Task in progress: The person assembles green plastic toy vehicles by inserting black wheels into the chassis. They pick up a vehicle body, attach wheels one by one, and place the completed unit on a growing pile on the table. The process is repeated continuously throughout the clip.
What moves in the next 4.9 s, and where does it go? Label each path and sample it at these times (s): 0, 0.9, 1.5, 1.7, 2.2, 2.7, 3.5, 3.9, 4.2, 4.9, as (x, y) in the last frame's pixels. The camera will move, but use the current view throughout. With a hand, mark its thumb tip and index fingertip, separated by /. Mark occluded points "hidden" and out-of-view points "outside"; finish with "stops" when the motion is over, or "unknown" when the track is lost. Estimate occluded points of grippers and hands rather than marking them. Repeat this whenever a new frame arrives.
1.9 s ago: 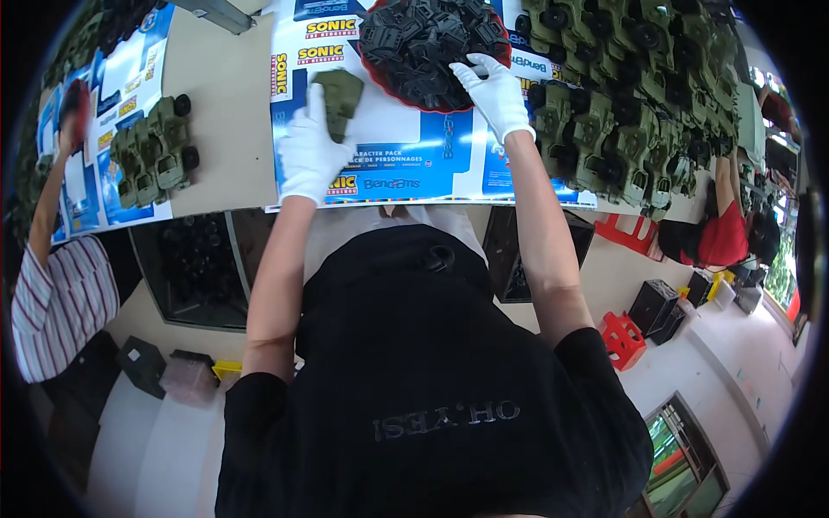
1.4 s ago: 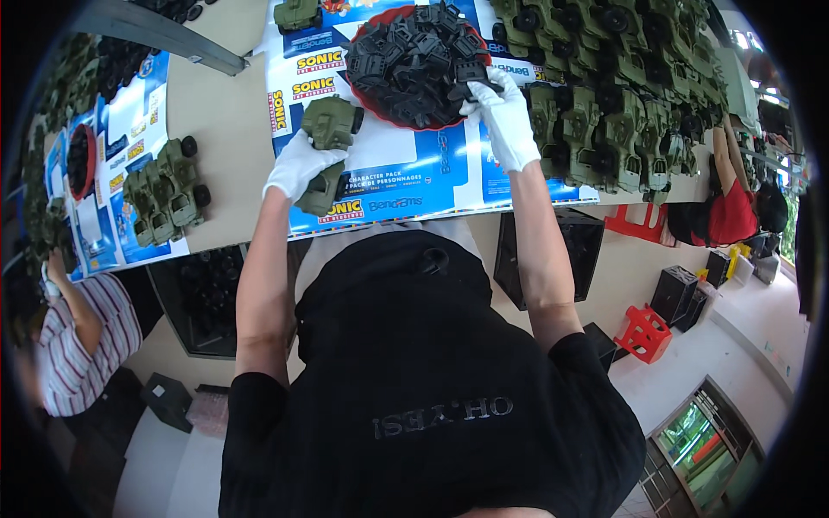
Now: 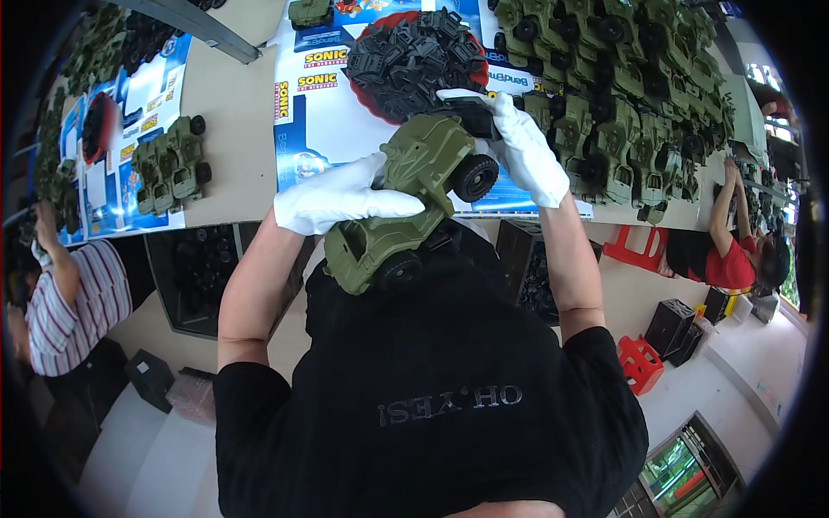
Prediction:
green toy jeep: (404, 201) (390, 196) (396, 195) (396, 195) (427, 186) (452, 239) (490, 132) (499, 155) (532, 207) (451, 234)
black plastic grille part: (471, 117) (458, 118) (464, 116) (464, 116) (471, 147) hidden hidden hidden hidden hidden
left hand: (424, 210)/(412, 170) (420, 201)/(415, 165) (423, 195)/(419, 161) (424, 196)/(421, 167) (415, 212)/(409, 144) (407, 250)/(406, 219) (492, 142)/(482, 116) (491, 156)/(487, 136) (488, 215)/(494, 163) (431, 238)/(470, 127)
right hand: (496, 94)/(449, 97) (477, 106)/(432, 106) (484, 99)/(439, 108) (483, 99)/(434, 101) (459, 93)/(438, 118) (459, 168)/(434, 199) (441, 195)/(500, 134) (431, 222)/(504, 168) (435, 245)/(506, 193) (384, 266)/(415, 208)

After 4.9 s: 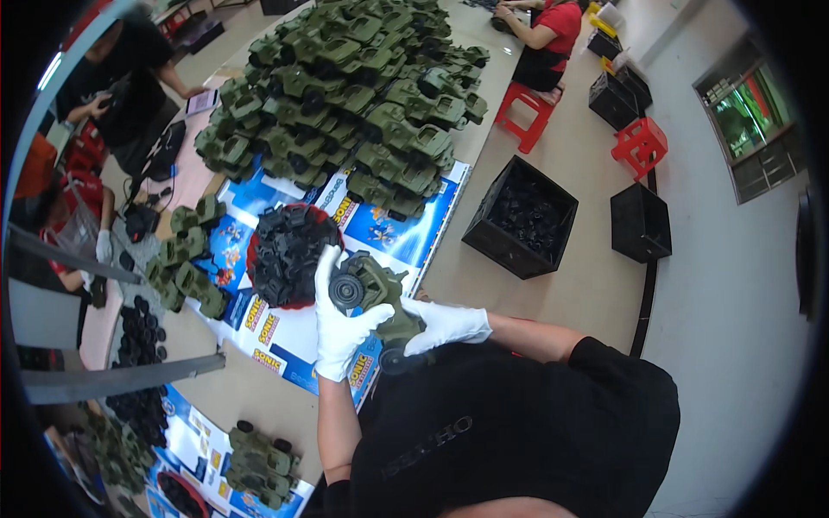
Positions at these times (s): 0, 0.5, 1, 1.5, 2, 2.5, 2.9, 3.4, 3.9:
green toy jeep: (378, 300) (434, 184) (517, 70) (474, 22) (474, 22) hidden hidden hidden hidden
green toy jeep: hidden hidden hidden hidden (213, 284) (191, 281) (224, 319) (304, 327) (333, 325)
left hand: (395, 313)/(337, 250) (385, 257)/(322, 216) (360, 244)/(354, 244) (383, 259)/(379, 261) (341, 323)/(338, 324) (214, 277)/(192, 300) (255, 323)/(249, 336) (333, 341)/(318, 354) (353, 333)/(336, 312)
right hand: (402, 354)/(381, 313) (431, 247)/(439, 205) (505, 87)/(511, 89) (500, 59)/(509, 53) (518, 144)/(519, 137) (507, 237)/(503, 230) (485, 247)/(481, 246) (278, 214)/(264, 193) (294, 196)/(296, 201)

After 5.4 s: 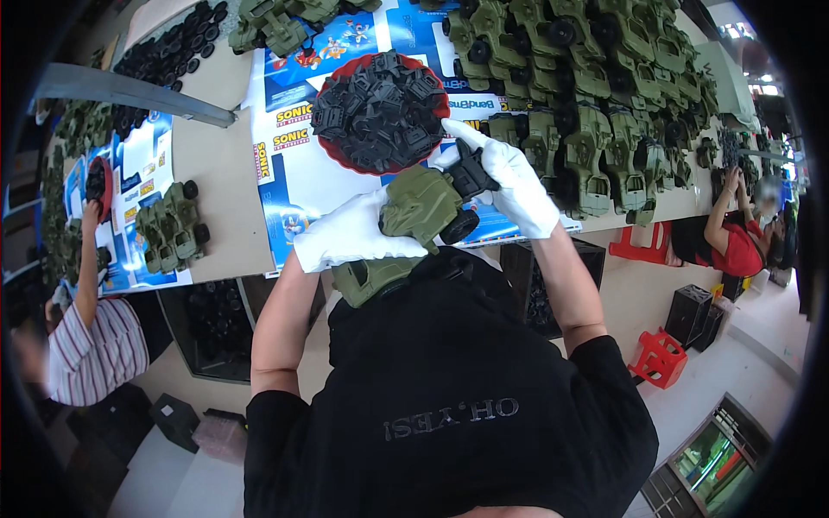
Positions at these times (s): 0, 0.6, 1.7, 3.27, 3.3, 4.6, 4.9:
green toy jeep: (402, 231) (414, 237) (427, 244) (489, 207) (496, 209) (570, 161) (638, 161)
black plastic grille part: (469, 171) (479, 164) (465, 197) hidden hidden hidden hidden
green toy jeep: (554, 156) (554, 156) (554, 156) (554, 156) (554, 156) (694, 184) (697, 175)
left hand: (420, 254)/(413, 198) (450, 246)/(427, 203) (425, 262)/(417, 188) (465, 194)/(462, 170) (467, 193)/(464, 170) (470, 138)/(442, 125) (535, 131)/(514, 124)
right hand: (478, 138)/(441, 132) (508, 107)/(440, 147) (463, 136)/(414, 168) (596, 235)/(610, 236) (605, 233)/(622, 238) (687, 186)/(703, 197) (672, 180)/(689, 165)

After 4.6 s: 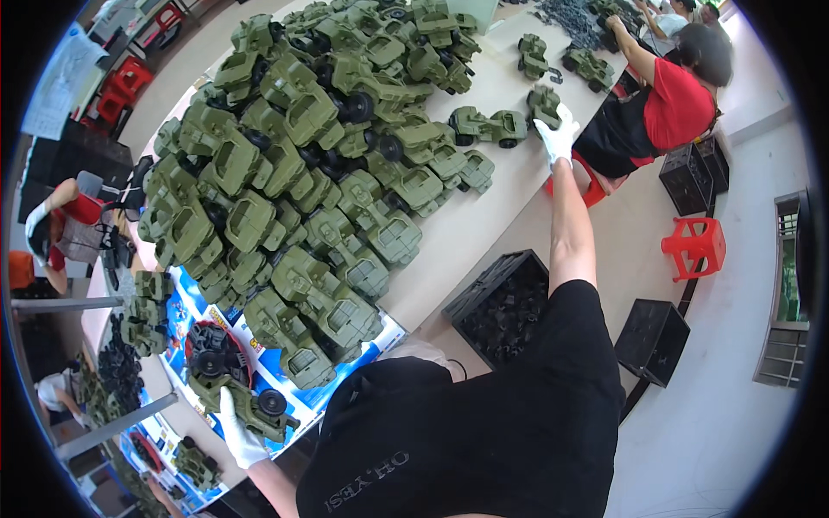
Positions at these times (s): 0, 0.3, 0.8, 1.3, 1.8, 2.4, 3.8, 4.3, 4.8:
green toy jeep: (238, 394) (240, 383) (230, 370) (389, 225) (497, 103) hidden hidden hidden hidden
green toy jeep: (544, 107) (539, 87) stops
green toy jeep: (488, 126) (481, 126) (498, 87) (516, 65) stops
green toy jeep: (330, 300) (330, 300) (330, 300) (330, 300) (330, 300) (330, 300) (338, 283) (521, 172) (508, 142)
left hand: (222, 392)/(220, 382) (220, 384)/(226, 370) (212, 368)/(219, 356) (419, 230)/(393, 199) (407, 306)/(385, 254) (242, 379)/(225, 370) (293, 348)/(294, 333) (280, 353)/(291, 339) (288, 348)/(295, 338)
right hand: (533, 122)/(564, 108) (509, 141)/(509, 104) (488, 95)/(512, 91) (417, 294)/(426, 219) (517, 108)/(513, 107) (417, 145)/(456, 105) (364, 317)/(388, 267) (518, 197)/(545, 183) (362, 314)/(376, 246)

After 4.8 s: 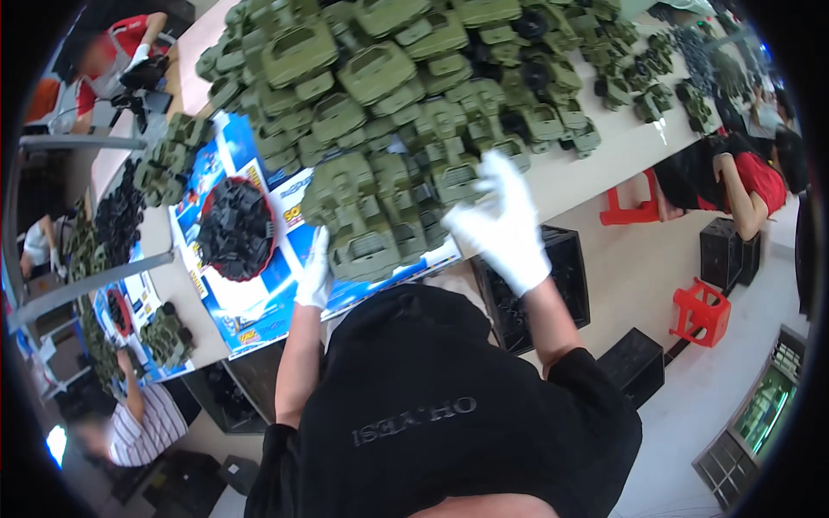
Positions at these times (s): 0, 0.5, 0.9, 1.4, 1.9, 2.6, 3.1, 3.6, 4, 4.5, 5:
green toy jeep: (617, 129) (615, 99) (612, 76) (612, 76) (612, 76) (612, 76) (612, 76) (612, 76) (612, 76) hidden hidden
green toy jeep: (350, 218) (361, 206) (628, 175) (633, 98) (626, 100) (626, 100) (626, 100) (626, 100) (626, 100) hidden hidden
stack of green toy jeeps: hidden hidden (371, 218) (371, 218) (371, 218) (367, 236) (383, 268) (589, 254) (638, 178) (626, 113) (636, 110)
green toy jeep: hidden hidden (389, 207) (389, 207) (389, 207) (391, 231) (417, 272) (624, 272) (664, 187) (651, 112) (650, 114)
left hand: (326, 231)/(332, 223) (332, 229)/(333, 219) (323, 229)/(338, 222) (314, 232)/(328, 226) (325, 233)/(324, 228) (334, 241)/(329, 222) (356, 269)/(349, 236) (574, 250)/(549, 210) (627, 175)/(596, 156) (614, 106)/(564, 99) (630, 164)/(632, 121)
right hand: (450, 220)/(490, 157) (372, 268)/(396, 205) (618, 197)/(641, 194) (621, 108)/(641, 108) (500, 209)/(501, 198) (409, 231)/(420, 207) (419, 282)/(441, 243) (624, 280)/(621, 250) (664, 190)/(652, 180) (663, 118)/(650, 116) (657, 149)/(646, 139)

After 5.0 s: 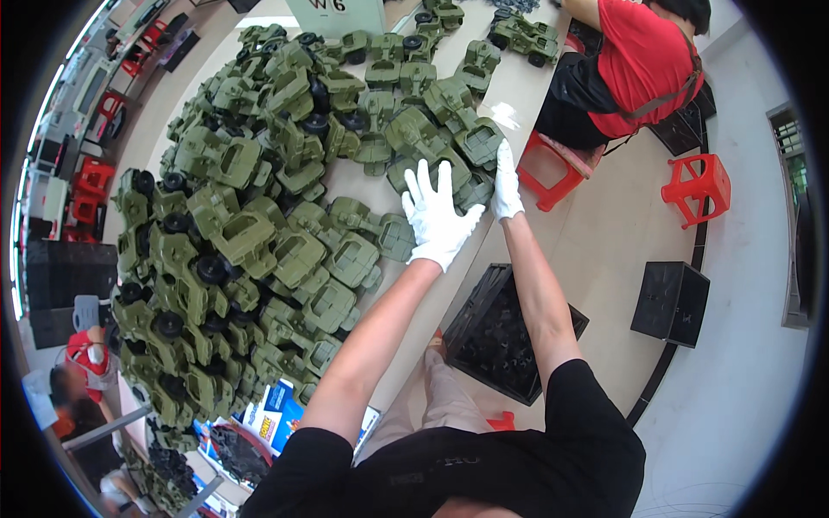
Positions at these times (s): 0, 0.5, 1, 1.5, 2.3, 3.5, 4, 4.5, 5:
stack of green toy jeeps: (440, 145) (431, 168) (412, 200) (393, 195) (386, 199) stops
green toy jeep: (466, 120) (462, 121) (462, 121) (460, 119) (428, 113) (424, 90) (352, 40) (337, 56) (354, 91)
left hand: (476, 211)/(442, 165) (458, 221)/(437, 205) (454, 229)/(420, 199) (448, 232)/(452, 213) (441, 245)/(445, 220) stops
right hand: (504, 147)/(492, 140) (487, 138)/(489, 132) (474, 140)/(482, 131) (468, 142)/(476, 130) (457, 126)/(457, 113) (397, 104)/(419, 96) (382, 73)/(375, 31) (360, 55)/(361, 37) (363, 120)/(384, 96)

